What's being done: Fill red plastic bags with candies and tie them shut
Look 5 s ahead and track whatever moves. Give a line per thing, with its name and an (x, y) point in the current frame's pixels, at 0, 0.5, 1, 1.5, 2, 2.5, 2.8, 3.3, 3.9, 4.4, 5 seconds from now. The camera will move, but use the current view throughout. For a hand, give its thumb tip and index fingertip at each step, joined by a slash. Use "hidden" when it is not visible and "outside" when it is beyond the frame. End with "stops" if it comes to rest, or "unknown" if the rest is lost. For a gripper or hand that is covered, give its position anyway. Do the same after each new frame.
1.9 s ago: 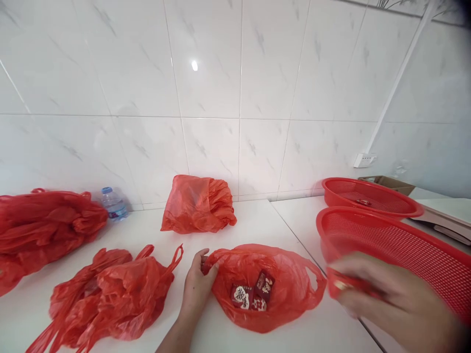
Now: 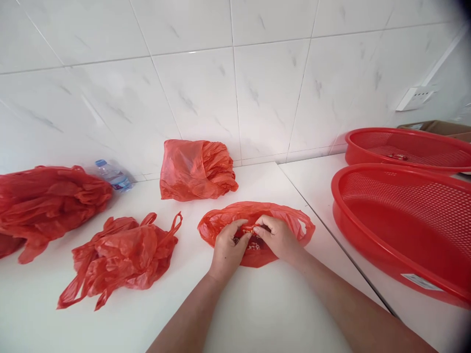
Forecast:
left hand: (248, 234)/(247, 223) (248, 234)/(249, 225) (247, 231)/(248, 231) (245, 231)/(251, 224) (246, 231)/(250, 231) (247, 232)/(250, 237) (249, 233)/(251, 235) (245, 232)/(248, 233) (242, 230)/(244, 236) (249, 234)/(247, 224) (247, 235)/(246, 235)

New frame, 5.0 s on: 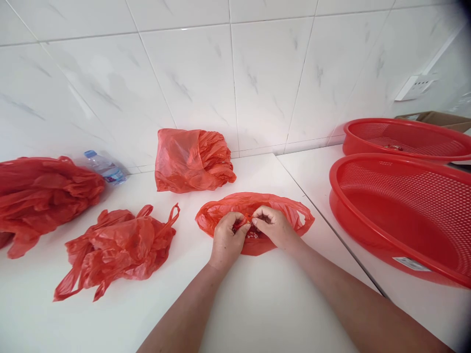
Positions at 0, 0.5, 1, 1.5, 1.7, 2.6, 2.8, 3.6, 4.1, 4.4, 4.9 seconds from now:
left hand: (246, 225)/(245, 225) (246, 225)/(246, 217) (245, 222)/(249, 215) (249, 225)/(244, 210) (245, 223)/(242, 208) (241, 221)/(241, 210) (241, 222)/(243, 212) (246, 226)/(245, 210) (242, 222)/(241, 210) (242, 223)/(243, 210) (240, 221)/(244, 224)

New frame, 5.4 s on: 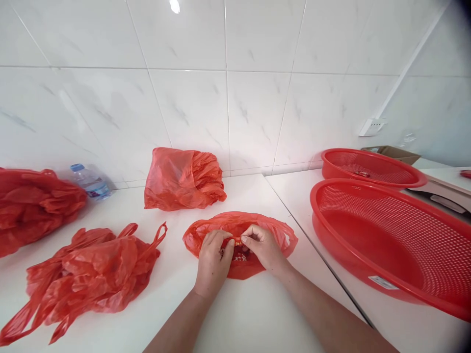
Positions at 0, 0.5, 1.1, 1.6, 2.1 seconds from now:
left hand: (231, 241)/(234, 243) (228, 240)/(234, 245) (226, 240)/(229, 229) stops
right hand: (243, 238)/(245, 243) (243, 239)/(242, 245) (241, 237)/(245, 244) (236, 245)/(242, 251) (237, 249)/(242, 254)

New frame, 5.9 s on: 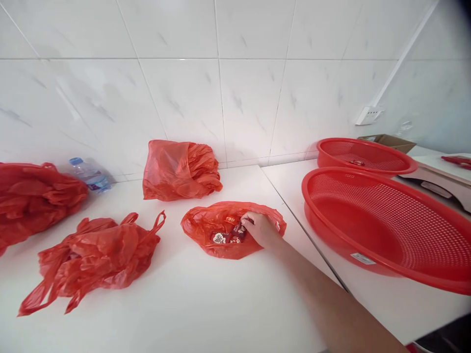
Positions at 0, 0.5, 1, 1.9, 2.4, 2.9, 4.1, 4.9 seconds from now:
red plastic bag with candies: (232, 229) (232, 229) (232, 229) (233, 227) (231, 228) (231, 227) (231, 231) (216, 235)
dark red candy with round white label: (219, 238) (219, 238) (219, 238) (219, 238) (219, 238) (219, 238) (234, 227) (225, 231)
dark red candy with white print: (240, 229) (240, 229) (240, 229) (240, 229) (242, 221) (218, 221) stops
right hand: (247, 221)/(246, 228) (246, 221)/(244, 227) (241, 228)/(244, 232) (242, 247)/(242, 247) (247, 219)/(255, 221) (235, 230)/(232, 227) (242, 217)/(239, 218) (255, 217)/(255, 204)

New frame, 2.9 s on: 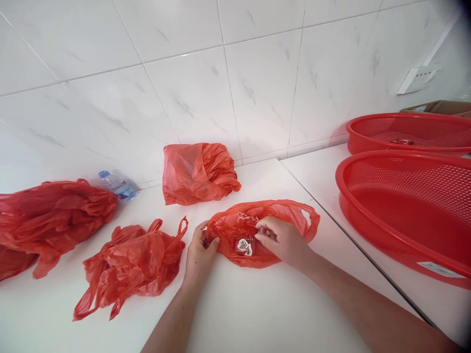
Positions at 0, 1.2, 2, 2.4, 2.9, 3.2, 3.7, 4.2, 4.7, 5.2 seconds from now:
red plastic bag with candies: (258, 233) (258, 237) (244, 238) (245, 244) (240, 225) (242, 226) (246, 228) (241, 241) (247, 233) (254, 251)
dark red candy with round white label: (244, 246) (260, 232) (250, 236) (250, 236) (250, 236) (250, 236) hidden hidden hidden hidden
left hand: (218, 237)/(211, 222) (218, 238)/(212, 222) (195, 238)/(194, 229) (194, 235)/(200, 235) (175, 234)/(184, 218) unknown
right hand: (261, 235)/(257, 232) (268, 221)/(265, 221) (281, 217)/(280, 203) (281, 212)/(272, 210) (306, 196)/(300, 182) unknown

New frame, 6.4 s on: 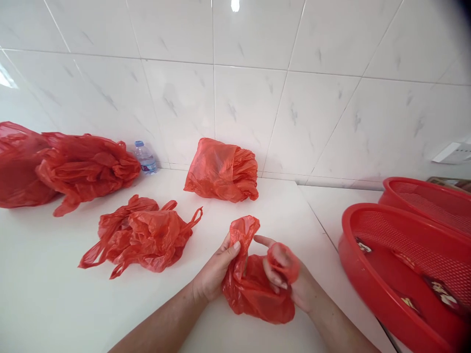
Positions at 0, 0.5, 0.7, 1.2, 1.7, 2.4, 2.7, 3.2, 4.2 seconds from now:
red plastic bag with candies: (258, 282) (259, 292) (262, 290) (258, 285) (260, 287) (265, 276) (278, 255) (269, 286) (191, 317)
left hand: (241, 243)/(248, 252) (258, 261)/(259, 261) (256, 266)/(255, 243) (249, 252)/(245, 258) (257, 264)/(245, 266) (248, 261)/(246, 266) (256, 275)/(248, 281) (269, 303)/(267, 247) (160, 326)/(179, 308)
right hand: (276, 244)/(256, 240) (251, 269)/(251, 261) (257, 256)/(264, 265) (266, 256)/(260, 258) (269, 265)/(261, 247) (283, 242)/(282, 239) (308, 233)/(306, 229) (268, 251)/(264, 251) unknown

